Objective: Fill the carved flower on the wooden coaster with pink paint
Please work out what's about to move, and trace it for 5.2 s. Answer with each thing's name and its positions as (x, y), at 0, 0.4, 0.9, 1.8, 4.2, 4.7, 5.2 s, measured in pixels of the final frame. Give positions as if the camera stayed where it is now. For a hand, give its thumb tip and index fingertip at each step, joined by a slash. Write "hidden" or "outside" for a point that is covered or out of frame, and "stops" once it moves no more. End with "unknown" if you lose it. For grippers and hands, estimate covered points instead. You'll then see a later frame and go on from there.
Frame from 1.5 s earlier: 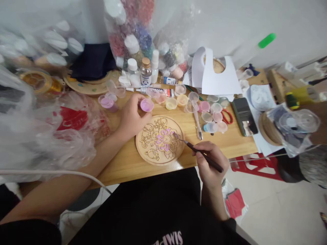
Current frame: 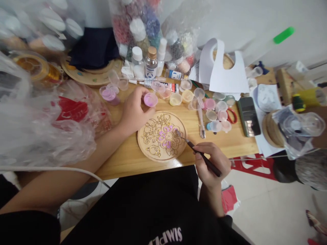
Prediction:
small clear cup of pink paint: (150, 100) (150, 100) (150, 100) (150, 100) (159, 98) stops
palette knife with dark handle: (198, 152) (198, 152) (199, 152) (200, 153) (209, 146) (208, 145) (207, 147)
right hand: (197, 152)/(193, 153) (196, 152)/(192, 152) (199, 153)/(194, 155) (199, 152)/(195, 153) (209, 142)/(205, 146) (208, 144)/(204, 148) (207, 147)/(201, 149)

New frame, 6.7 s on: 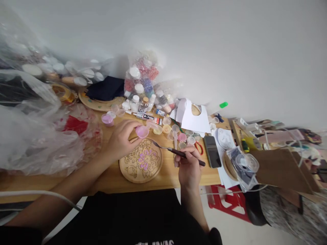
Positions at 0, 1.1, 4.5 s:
small clear cup of pink paint: (142, 132) (146, 139) (142, 130)
palette knife with dark handle: (178, 153) (163, 151) (176, 160)
left hand: (142, 133)/(143, 127) (144, 138)/(148, 135) (141, 133)/(142, 126)
right hand: (184, 150)/(180, 154) (160, 147)/(158, 154) (183, 155)/(179, 161)

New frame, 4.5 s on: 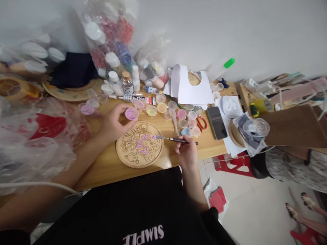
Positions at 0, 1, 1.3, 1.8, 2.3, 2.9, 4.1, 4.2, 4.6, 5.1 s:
palette knife with dark handle: (176, 140) (175, 148) (175, 149) (175, 150) (177, 150) (176, 149) (176, 147) stops
right hand: (183, 133)/(180, 140) (176, 143)/(173, 148) (176, 147)/(174, 147) (176, 147)/(173, 149) (177, 148)/(175, 149) (178, 144)/(175, 150) (178, 141)/(174, 149) stops

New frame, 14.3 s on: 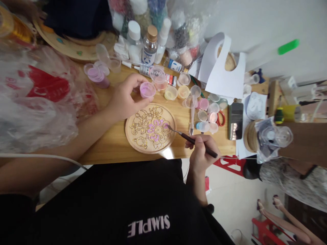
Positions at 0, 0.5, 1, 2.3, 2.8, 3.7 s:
palette knife with dark handle: (192, 140) (191, 142) (190, 143) (189, 143) (190, 143) (196, 134)
right hand: (196, 136)/(189, 141) (195, 138)/(188, 144) (193, 137)/(187, 143) (193, 137)/(186, 143) (193, 138)/(186, 144) (204, 128)/(197, 136)

